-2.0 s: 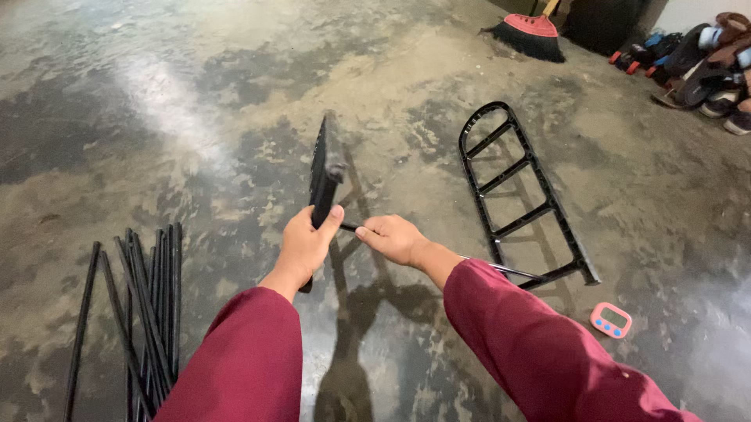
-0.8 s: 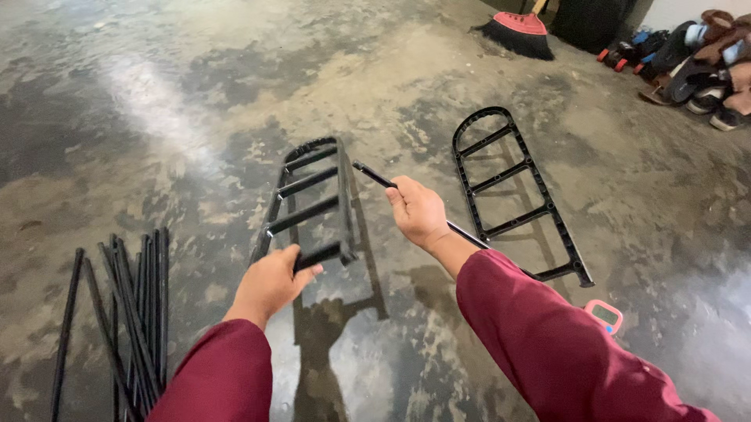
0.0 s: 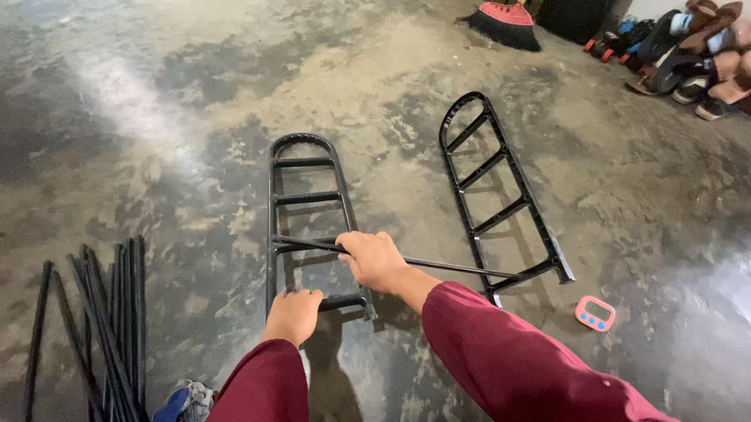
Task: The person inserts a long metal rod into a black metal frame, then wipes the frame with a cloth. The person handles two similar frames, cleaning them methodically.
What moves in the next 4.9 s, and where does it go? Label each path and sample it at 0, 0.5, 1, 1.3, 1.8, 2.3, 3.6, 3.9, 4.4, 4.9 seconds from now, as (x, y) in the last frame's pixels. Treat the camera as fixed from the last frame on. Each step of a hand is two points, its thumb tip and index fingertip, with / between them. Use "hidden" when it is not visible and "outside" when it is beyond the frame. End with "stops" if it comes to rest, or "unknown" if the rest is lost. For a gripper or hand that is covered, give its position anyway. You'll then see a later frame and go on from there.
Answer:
black ladder-shaped rack frame: (311, 223) (314, 230) (339, 233) stops
black ladder-shaped rack frame: (493, 191) (493, 191) (493, 191) (493, 191) (493, 191) (492, 166) (409, 171) (410, 172) (419, 172) (422, 169)
long black metal rod: (393, 258) (393, 262) (385, 262) (379, 269) (378, 267) (363, 244) (257, 258) (256, 267) (267, 261) (259, 258)
left hand: (309, 306)/(314, 303) (305, 310)/(312, 305) (347, 269)/(352, 254) (368, 275)/(368, 271) (391, 274)/(385, 271) (364, 250)/(357, 246) (374, 200)/(350, 216) (375, 198)/(356, 224) (383, 209)/(368, 210) (382, 201)/(371, 208)
right hand: (342, 258)/(340, 246) (345, 261)/(345, 250) (363, 268)/(363, 256) (383, 268)/(384, 245) (448, 223)/(451, 206) (538, 143)/(562, 127) (402, 197)/(402, 183) (404, 199)/(406, 188) (417, 189)/(416, 190) (426, 182)/(418, 189)

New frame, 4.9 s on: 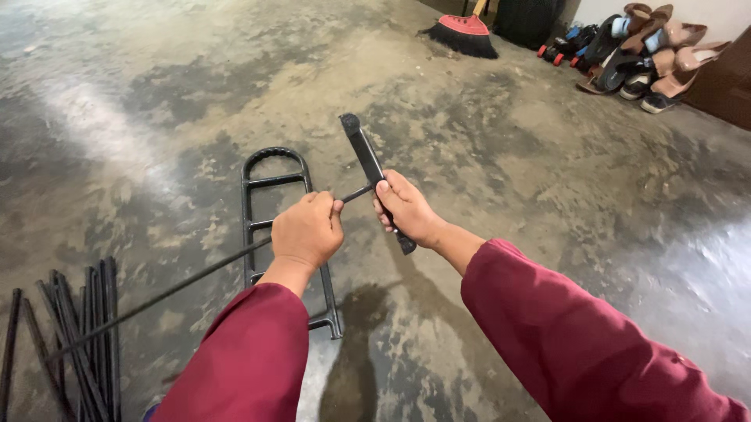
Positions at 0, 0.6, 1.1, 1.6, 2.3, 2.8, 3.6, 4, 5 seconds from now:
black ladder-shaped rack frame: (373, 171) (371, 172) (366, 170) (360, 173) (359, 174) (342, 187) (367, 200) (381, 214) (377, 229)
long black metal rod: (223, 264) (238, 269) (205, 242) (201, 270) (213, 253) (150, 293) (213, 230) (285, 234) (259, 252)
left hand: (338, 203)/(330, 210) (351, 216)/(332, 200) (331, 203)/(324, 204) (321, 208)/(315, 213) (325, 209)/(317, 209) (308, 228)/(294, 232) (316, 293)/(306, 289) (345, 301)/(340, 300) (317, 341)/(307, 333)
right hand: (378, 183)/(373, 190) (379, 186)/(375, 194) (368, 186)/(369, 200) (358, 191)/(360, 205) (362, 189)/(362, 203) (338, 215)/(344, 222) (378, 264)/(384, 253) (405, 294)/(406, 285) (279, 268)/(279, 271)

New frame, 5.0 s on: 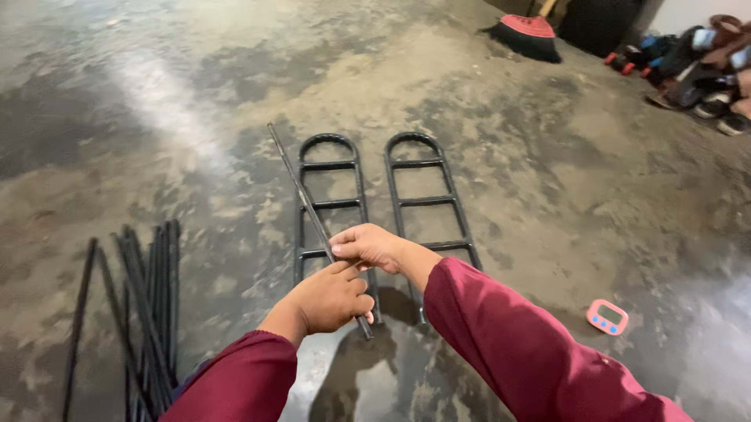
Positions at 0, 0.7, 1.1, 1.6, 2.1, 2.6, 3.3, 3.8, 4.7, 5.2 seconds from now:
long black metal rod: (319, 229) (261, 223) (180, 314) hidden hidden hidden hidden hidden hidden hidden
grey and blue cloth: (222, 388) (222, 388) (222, 388) (222, 388) (222, 388) (222, 388) (281, 302) (299, 307) (323, 276) (298, 281)
left hand: (367, 319)/(358, 310) (268, 302)/(254, 291) (185, 356)/(176, 360) (162, 367)/(132, 360) (210, 336)/(186, 291) (221, 372)/(204, 346) (282, 277)/(282, 276) (278, 286)/(259, 279) (320, 291)/(321, 266) (296, 298)/(299, 275)
right hand: (333, 246)/(332, 249) (262, 272)/(264, 274) (254, 308)/(256, 281) (270, 307)/(270, 276) (279, 320)/(273, 274) (267, 342)/(258, 301) (277, 351)/(273, 327) (321, 283)/(316, 265) (350, 275)/(343, 268) (382, 299)/(395, 278)

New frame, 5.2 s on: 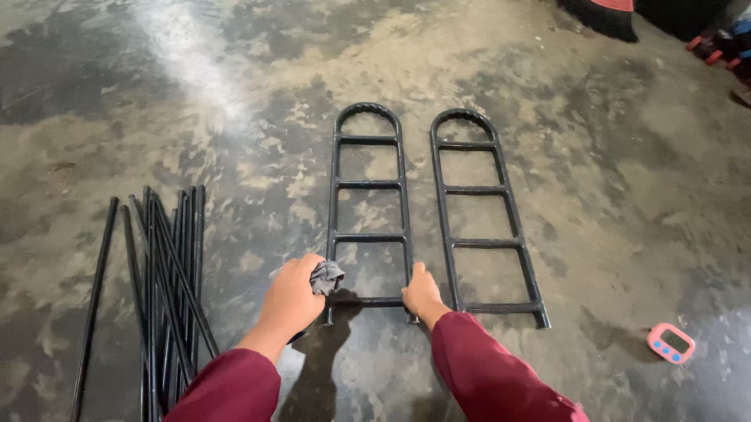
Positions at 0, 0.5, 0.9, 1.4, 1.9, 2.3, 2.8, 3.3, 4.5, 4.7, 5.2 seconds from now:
black ladder-shaped rack frame: (370, 209) (375, 196) (375, 188) (350, 151) (302, 152) (305, 155) (420, 183) (453, 220) (440, 239) (448, 251) (419, 227)
grey and blue cloth: (325, 279) (325, 282) (326, 284) (325, 274) (299, 253) (307, 284) (423, 316) (437, 282) outside hidden (729, 153)
left hand: (318, 291)/(322, 266) (319, 295)/(323, 268) (318, 298)/(325, 264) (319, 272)/(320, 233) (304, 210)/(272, 122) (318, 216)/(290, 155) (385, 263)/(393, 212) (392, 255)/(407, 211) (487, 267)/(443, 183) (533, 208)/(472, 98) (624, 101)/(695, 49)
right hand: (403, 291)/(418, 270) (414, 248)/(419, 249) (423, 231)/(429, 224) (426, 241)/(434, 232) (431, 266)/(437, 255) (428, 272)/(435, 261) (478, 196)/(505, 141) (504, 170)/(524, 147) (475, 180)/(488, 157) (496, 171)/(507, 150) (474, 159)/(484, 120)

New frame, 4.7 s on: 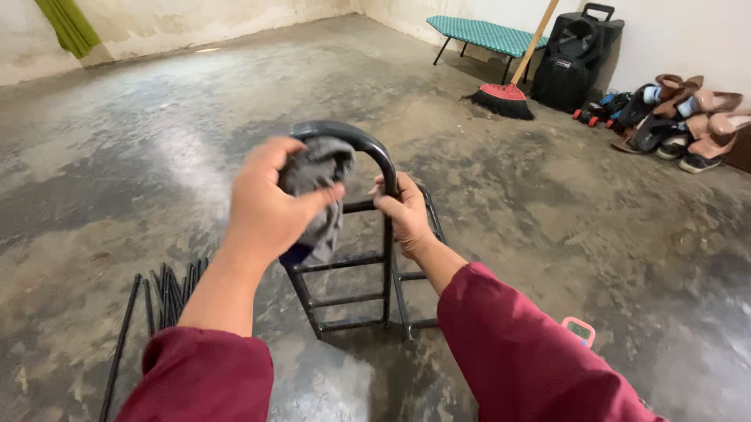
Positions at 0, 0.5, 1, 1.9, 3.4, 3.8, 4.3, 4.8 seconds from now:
black ladder-shaped rack frame: (340, 234) (332, 231) (335, 231) (336, 225) (335, 223) (338, 216) stops
grey and blue cloth: (317, 193) (319, 155) (338, 157) (327, 156) (271, 187) (273, 196) (358, 216) (284, 206)
left hand: (339, 190)/(305, 155) (387, 151)/(403, 129) (341, 154)/(343, 117) (356, 148)/(369, 131) (270, 167)/(255, 174) (291, 197)/(249, 180) (360, 205)/(357, 176) (296, 200)/(296, 179)
right hand: (376, 197)/(379, 185) (369, 195)/(372, 173) (369, 187)/(373, 185) (368, 188)/(370, 183) (370, 185)/(377, 186) (371, 182)/(380, 183) (384, 178)/(382, 181) (371, 198)/(373, 179)

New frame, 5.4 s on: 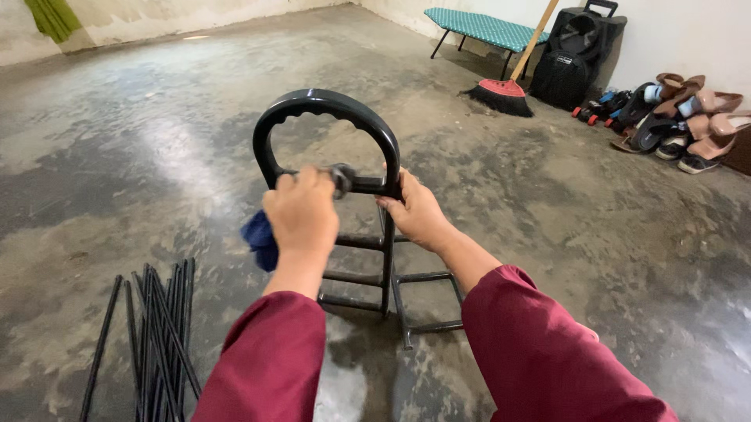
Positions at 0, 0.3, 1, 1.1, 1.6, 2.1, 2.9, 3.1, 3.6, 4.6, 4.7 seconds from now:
grey and blue cloth: (296, 209) (333, 206) (356, 212) (347, 205) (288, 205) (300, 206) (284, 206) (242, 203) (322, 223) (297, 232) (304, 229)
left hand: (322, 189)/(327, 180) (354, 195)/(356, 188) (367, 186)/(369, 168) (367, 190)/(372, 173) (307, 184)/(308, 174) (318, 190)/(322, 187) (306, 185)/(304, 170) (271, 177)/(270, 144) (323, 217)/(314, 168) (306, 217)/(243, 178) (306, 222)/(252, 173)
right hand: (381, 201)/(383, 170) (384, 202)/(387, 183) (385, 204)/(386, 184) (386, 204)/(385, 183) (379, 201)/(385, 187) (380, 203)/(387, 186) (381, 202)/(386, 187) (380, 203)/(385, 186) (380, 198)/(389, 186) (386, 215)/(387, 204) (385, 216)/(387, 205)

